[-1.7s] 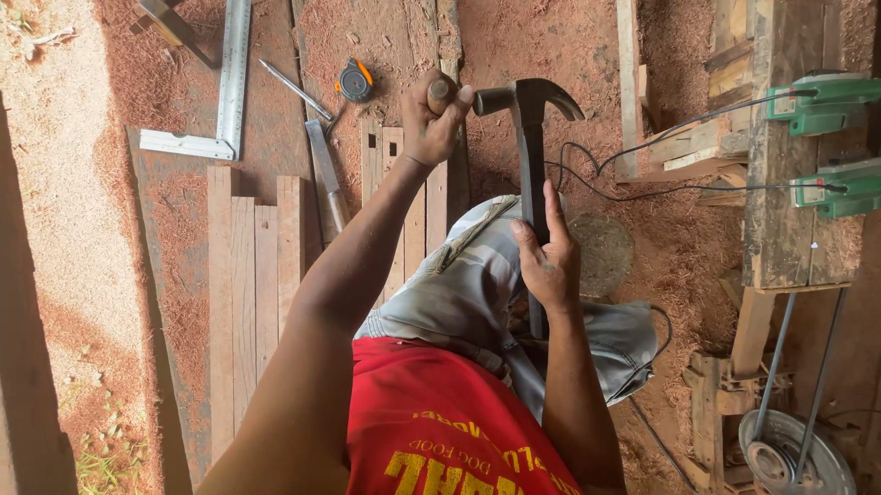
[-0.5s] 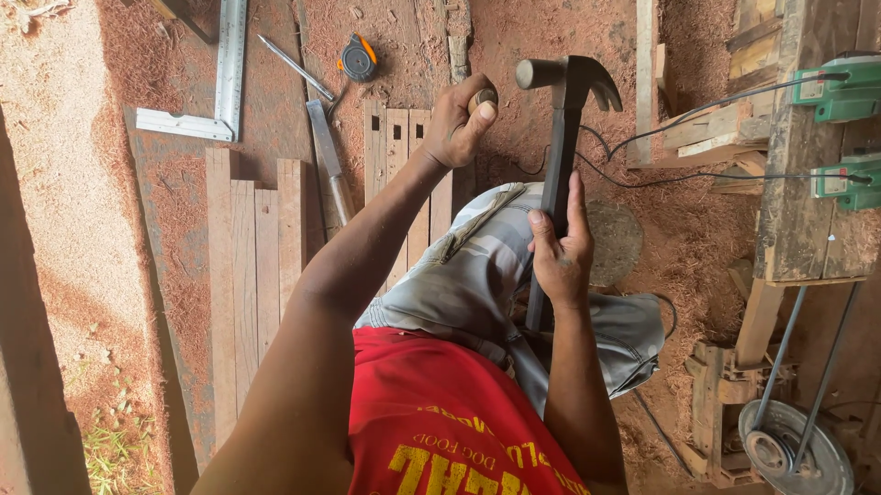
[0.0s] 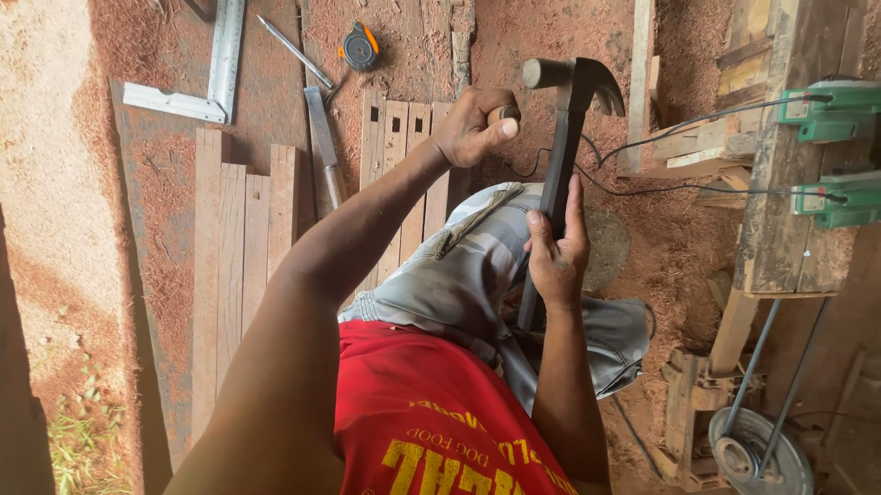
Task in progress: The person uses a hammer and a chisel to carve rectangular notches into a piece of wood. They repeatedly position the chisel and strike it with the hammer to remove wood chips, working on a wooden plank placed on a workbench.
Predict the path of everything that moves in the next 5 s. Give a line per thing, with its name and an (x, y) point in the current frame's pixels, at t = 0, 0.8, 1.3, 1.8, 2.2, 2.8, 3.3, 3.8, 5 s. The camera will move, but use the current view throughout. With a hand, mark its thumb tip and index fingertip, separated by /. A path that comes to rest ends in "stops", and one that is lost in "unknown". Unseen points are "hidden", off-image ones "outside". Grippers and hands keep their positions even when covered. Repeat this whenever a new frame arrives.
black claw hammer: (562, 162) (565, 160) (567, 155) (561, 149) (562, 149) (562, 148) (560, 148) (560, 151) (506, 172)
narrow chisel with wooden handle: (486, 118) (479, 117) (430, 72) (458, 88) (475, 90) (468, 81) (482, 96) (458, 89) (459, 122)
left hand: (514, 130)/(498, 132) (506, 126)/(489, 129) (450, 59)/(443, 75) (500, 79)/(469, 92) (518, 78)/(493, 87) (509, 69)/(488, 78) (522, 92)/(503, 96) (494, 82)/(469, 93) (484, 113)/(481, 121)
right hand: (533, 212)/(576, 173) (534, 213)/(580, 174) (535, 209)/(581, 172) (531, 204)/(576, 168) (532, 203)/(576, 167) (533, 203)/(575, 166) (531, 204)/(574, 168) (532, 206)/(575, 169) (505, 223)/(532, 170)

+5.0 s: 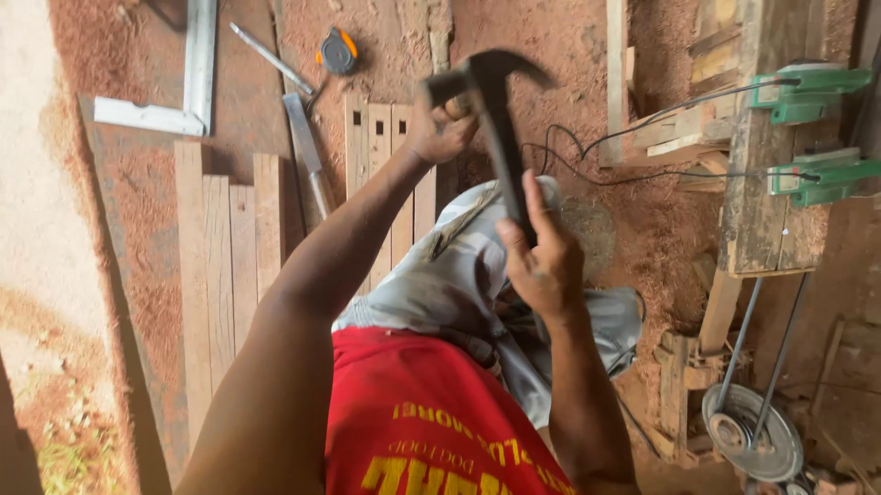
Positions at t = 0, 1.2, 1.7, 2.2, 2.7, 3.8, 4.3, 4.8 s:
black claw hammer: (508, 165) (560, 177) (594, 181) (583, 181) (642, 206) (513, 211) (504, 205) (549, 187)
narrow chisel with wooden handle: (449, 115) (444, 55) (501, 154) (494, 149) (495, 145) (456, 152) (428, 151) (441, 48)
left hand: (473, 105)/(471, 113) (483, 54)/(466, 68) (552, 172)/(547, 149) (546, 156)/(531, 140) (547, 149)/(532, 133) (484, 145)/(485, 128) (480, 153)/(484, 141) (470, 6)/(460, 29)
right hand: (508, 216)/(534, 163) (536, 223)/(568, 188) (559, 211)/(599, 189) (558, 203)/(593, 185) (615, 225)/(671, 202) (513, 252)/(536, 207) (507, 247)/(530, 204) (538, 220)/(564, 184)

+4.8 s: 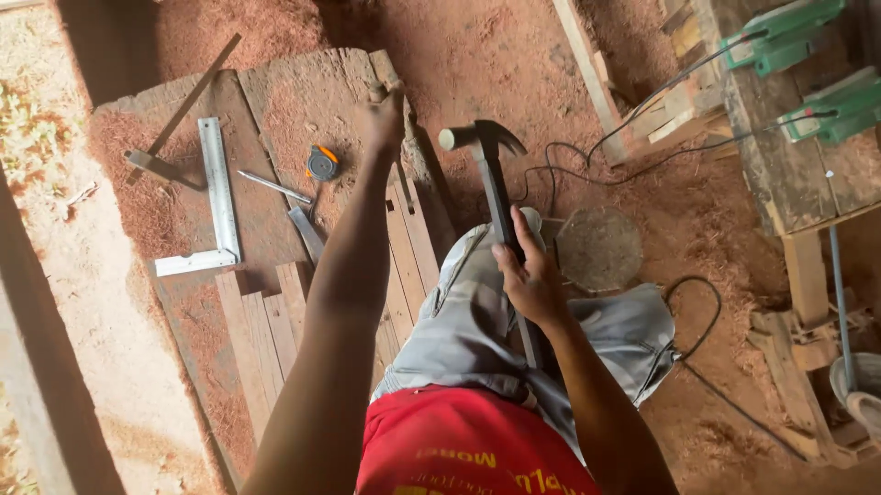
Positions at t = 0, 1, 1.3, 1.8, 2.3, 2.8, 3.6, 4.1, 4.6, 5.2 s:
black claw hammer: (498, 210) (496, 207) (497, 205) (498, 203) (498, 202) (499, 201) (502, 198) (503, 195) stops
narrow chisel with wooden handle: (385, 124) (371, 173) (392, 189) (390, 181) (390, 178) (389, 179) (392, 146) (404, 141) (405, 167) (407, 205)
left hand: (395, 82)/(395, 102) (393, 154)/(383, 162) (415, 178)/(399, 182) (415, 173)/(397, 177) (417, 174)/(396, 177) (416, 172)/(396, 173) (409, 125)/(401, 138) (419, 111)/(422, 125) unknown
right hand: (497, 245)/(514, 202) (490, 238)/(505, 196) (491, 238)/(505, 196) (491, 237)/(507, 195) (491, 237)/(507, 195) (492, 237)/(508, 196) (495, 232)/(512, 191) (497, 228)/(513, 188) stops

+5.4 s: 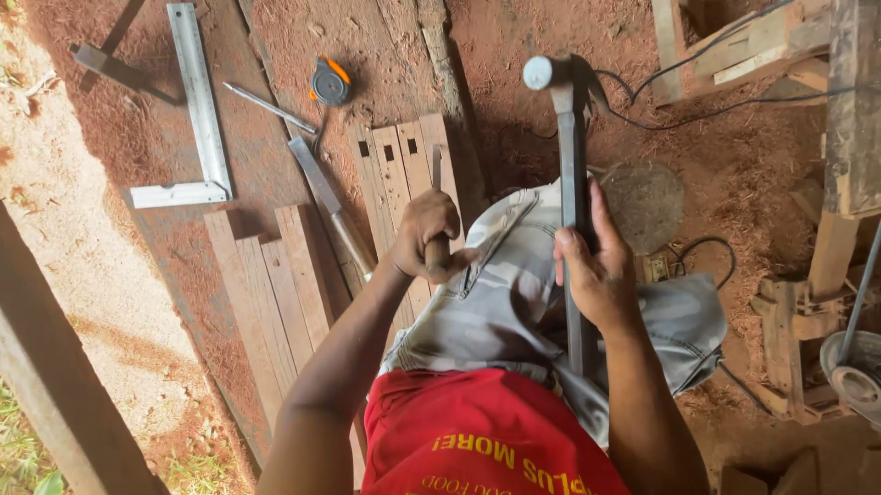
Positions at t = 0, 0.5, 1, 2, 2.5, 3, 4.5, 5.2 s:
black claw hammer: (574, 187) (577, 193) (577, 192) (572, 199) (589, 192) (526, 232) (605, 236) (523, 235)
narrow chisel with wooden handle: (436, 217) (427, 211) (456, 210) (404, 169) (427, 150) (430, 149) (421, 140) (408, 145)
left hand: (472, 251)/(446, 235) (466, 243)/(435, 234) (496, 238)/(473, 229) (433, 165)/(413, 170) (460, 138)/(440, 143) (464, 134)/(457, 129) (454, 135)/(432, 133) (436, 129)/(436, 130)
right hand: (561, 231)/(589, 176) (565, 235)/(593, 184) (566, 237)/(592, 186) (550, 248)/(588, 196) (560, 271)/(612, 220) (535, 297)/(566, 245) (588, 323)/(648, 273) (521, 282)/(547, 226)

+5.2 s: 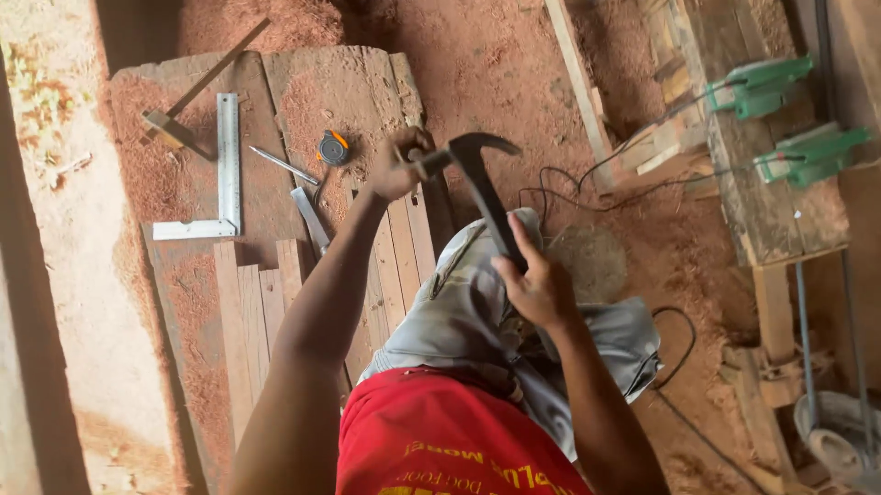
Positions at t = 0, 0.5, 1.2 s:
black claw hammer: (496, 220) (514, 198) (515, 200)
narrow chisel with wooden handle: (409, 165) (425, 243) (378, 120)
left hand: (431, 154)/(430, 155) (440, 237)/(432, 244) (380, 83)/(384, 102)
right hand: (496, 260)/(514, 213) (505, 230)/(532, 192) (505, 232)/(533, 196)

